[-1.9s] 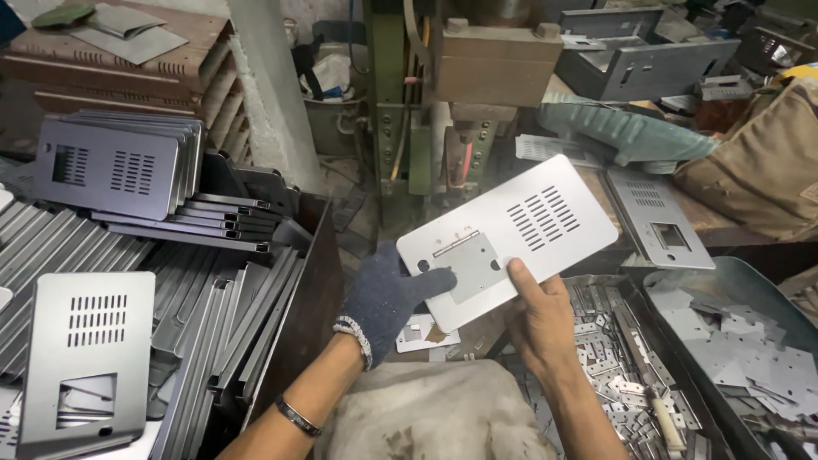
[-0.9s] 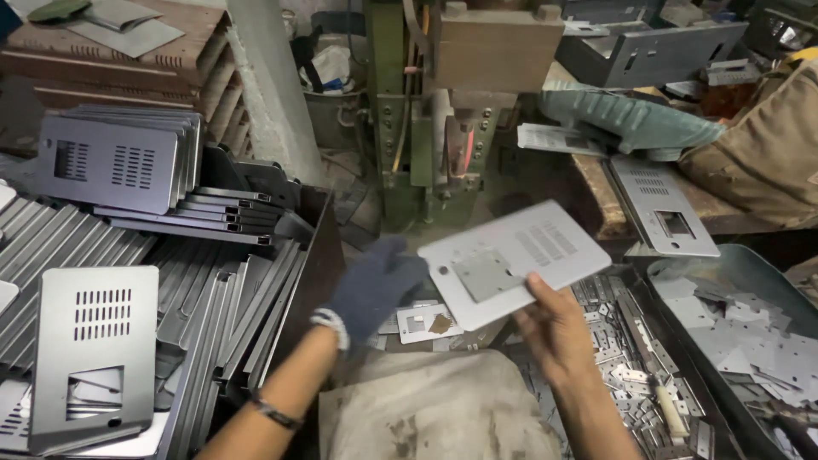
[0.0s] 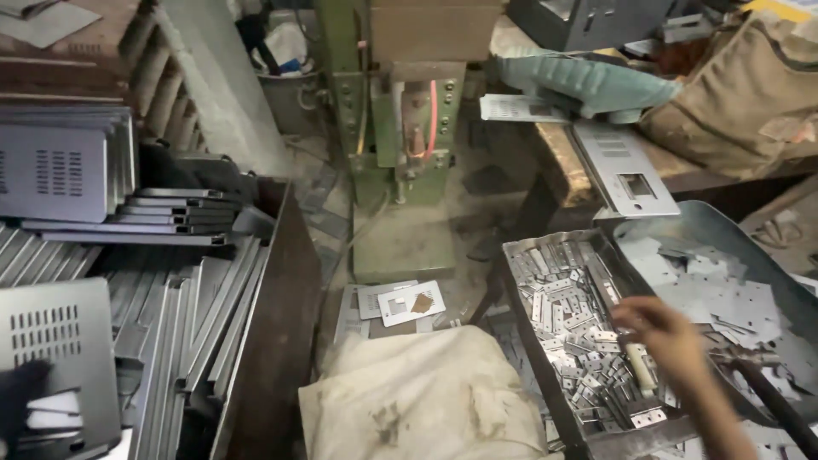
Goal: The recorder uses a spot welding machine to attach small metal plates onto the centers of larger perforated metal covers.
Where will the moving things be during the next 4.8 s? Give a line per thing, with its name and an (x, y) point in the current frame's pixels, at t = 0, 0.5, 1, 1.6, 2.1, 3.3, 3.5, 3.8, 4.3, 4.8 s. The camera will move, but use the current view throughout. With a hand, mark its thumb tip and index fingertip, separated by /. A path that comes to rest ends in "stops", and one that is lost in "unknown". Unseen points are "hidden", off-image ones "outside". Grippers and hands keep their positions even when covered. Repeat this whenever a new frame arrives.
perforated metal cover: (51, 371) outside (175, 251) (253, 248) (321, 237) (316, 238) (313, 236) (306, 236) (300, 236) (297, 234)
small metal hinge: hidden hidden hidden hidden (509, 247) (363, 262) (358, 257) (352, 254) stops
left hand: (272, 258)/(279, 246) (235, 263)/(249, 253) (209, 233)/(236, 215) (236, 281)/(258, 257) (343, 283)/(354, 274) (327, 276)/(341, 262) (319, 273)/(332, 253) (313, 272)/(328, 251) (311, 273)/(323, 250) (306, 271)/(316, 244)
right hand: (627, 312)/(625, 304) (546, 324)/(561, 323) (546, 323)/(558, 321) (554, 322)/(562, 321) (517, 265)/(518, 250) (396, 267)/(397, 256) (400, 271)/(401, 271) (389, 281)/(389, 276) (389, 279)/(387, 270) (387, 277)/(381, 269)

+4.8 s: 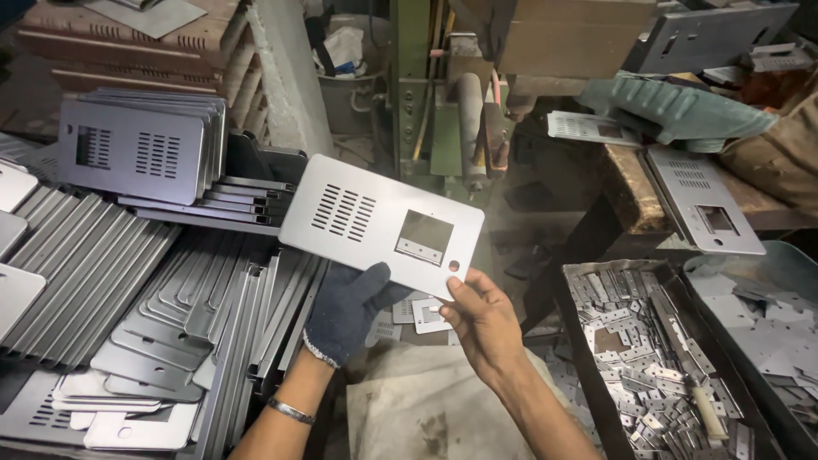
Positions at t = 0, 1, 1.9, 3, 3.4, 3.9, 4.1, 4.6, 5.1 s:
perforated metal cover: (381, 227) (445, 171) (464, 116) (467, 113) (486, 128) (496, 129) (495, 130) (494, 130) (498, 123)
small metal hinge: (419, 252) (490, 192) (504, 126) (504, 126) (512, 143) (522, 147) stops
left hand: (379, 265)/(389, 240) (431, 201)/(443, 188) (456, 126)/(459, 122) (404, 113)/(408, 107) (424, 105)/(431, 102) (434, 104)/(440, 103) (432, 101)/(440, 101) (445, 107)/(451, 105) (452, 107)/(452, 94)
right hand: (455, 280)/(448, 272) (537, 221)/(530, 215) (549, 144)/(544, 143) (546, 144)/(540, 145) (548, 163)/(544, 167) (555, 169)/(555, 175) (553, 168)/(553, 176) (555, 175)/(556, 181) (549, 180)/(551, 184)

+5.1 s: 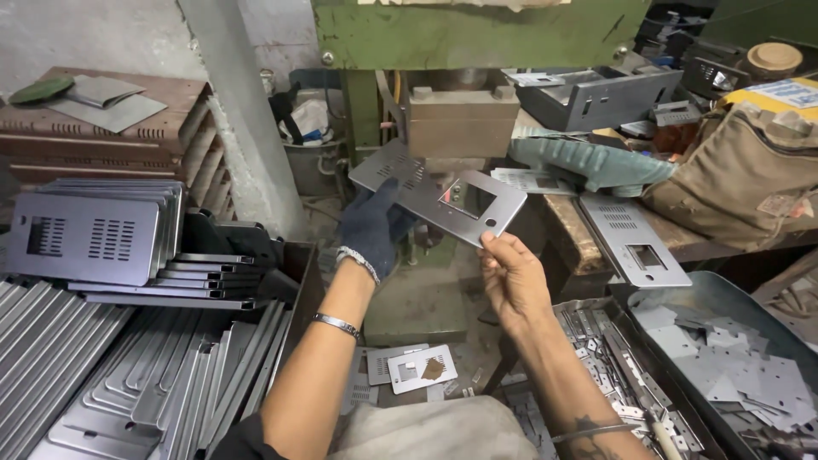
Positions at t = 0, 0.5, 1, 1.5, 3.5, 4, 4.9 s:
perforated metal cover: (436, 193) (415, 181) (412, 189) (409, 186) (484, 398) (535, 315) (533, 340)
small metal hinge: (459, 210) (436, 196) hidden hidden (457, 419) hidden hidden
small gray metal plate: hidden hidden hidden hidden (702, 319) (515, 343) (514, 372)
left hand: (392, 182)/(392, 170) (371, 170)/(379, 164) (371, 171)/(380, 167) (379, 181)/(388, 176) (425, 456)/(437, 428) (486, 362)/(499, 334) (486, 378)/(485, 356)
right hand: (487, 239)/(490, 242) (465, 219)/(470, 225) (462, 221)/(465, 223) (513, 271)/(507, 273) (753, 338)/(755, 332) (529, 401)/(536, 380) (545, 379)/(542, 342)

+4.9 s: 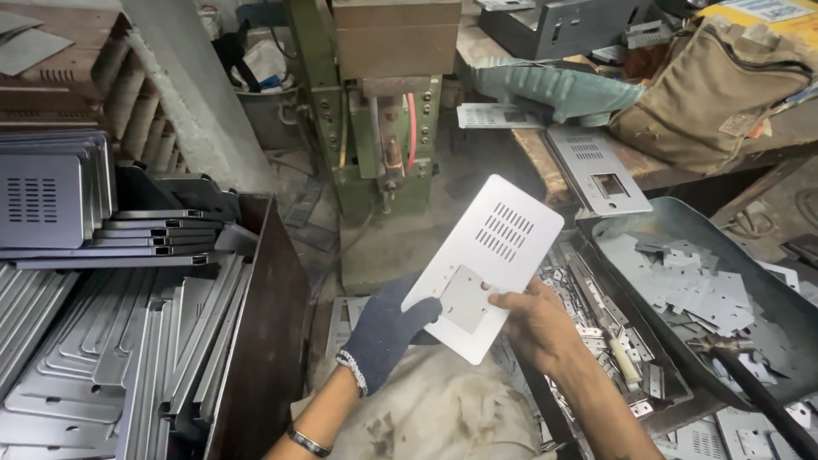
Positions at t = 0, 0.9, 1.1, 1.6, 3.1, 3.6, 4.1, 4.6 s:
perforated metal cover: (483, 266) (478, 262) (478, 262) (479, 262) (467, 239) stops
small gray metal plate: (465, 298) (463, 294) (463, 294) (462, 294) (451, 271) stops
left hand: (434, 305)/(437, 285) (432, 299)/(428, 279) (433, 299)/(425, 277) (432, 298)/(427, 277) (419, 275)/(417, 256) stops
right hand: (496, 301)/(496, 268) (490, 288)/(486, 264) (490, 288)/(486, 266) (490, 288)/(486, 266) (482, 268)/(481, 244) stops

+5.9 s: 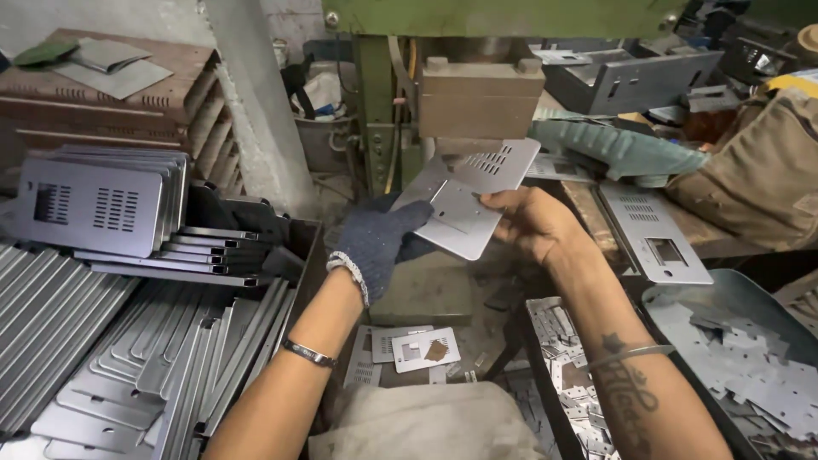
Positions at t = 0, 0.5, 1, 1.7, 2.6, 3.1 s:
small gray metal plate: (460, 207) (462, 210) (453, 208) (455, 204) (457, 201) (465, 188)
left hand: (424, 209)/(428, 201) (421, 207)/(424, 204) (415, 219)/(420, 209) (412, 218)/(421, 209) (407, 203)/(411, 201) (414, 194)/(421, 187)
right hand: (489, 199)/(483, 184) (482, 198)/(473, 180) (484, 200)/(480, 183) (484, 198)/(487, 173) (486, 188)/(482, 180) (493, 179)/(493, 173)

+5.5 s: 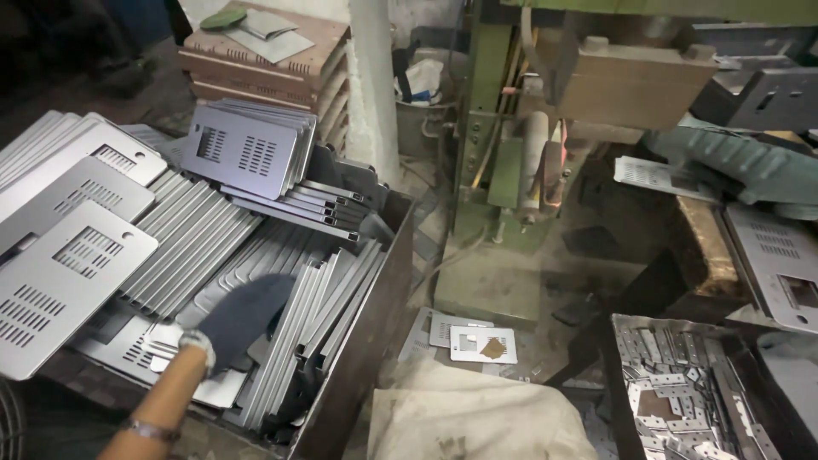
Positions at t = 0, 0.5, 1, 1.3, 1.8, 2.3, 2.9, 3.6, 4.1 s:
perforated metal cover: hidden (235, 280) (339, 287) (420, 278) (484, 309) (468, 319) (480, 354) (538, 383) (524, 361)
left hand: (285, 290)/(285, 280) (229, 250)/(229, 248) (303, 247)/(330, 236) (385, 222)/(412, 236) (473, 238)/(481, 270) (462, 257)/(472, 287) (476, 288)/(484, 317) (555, 311)/(556, 335) (555, 296)/(532, 296)

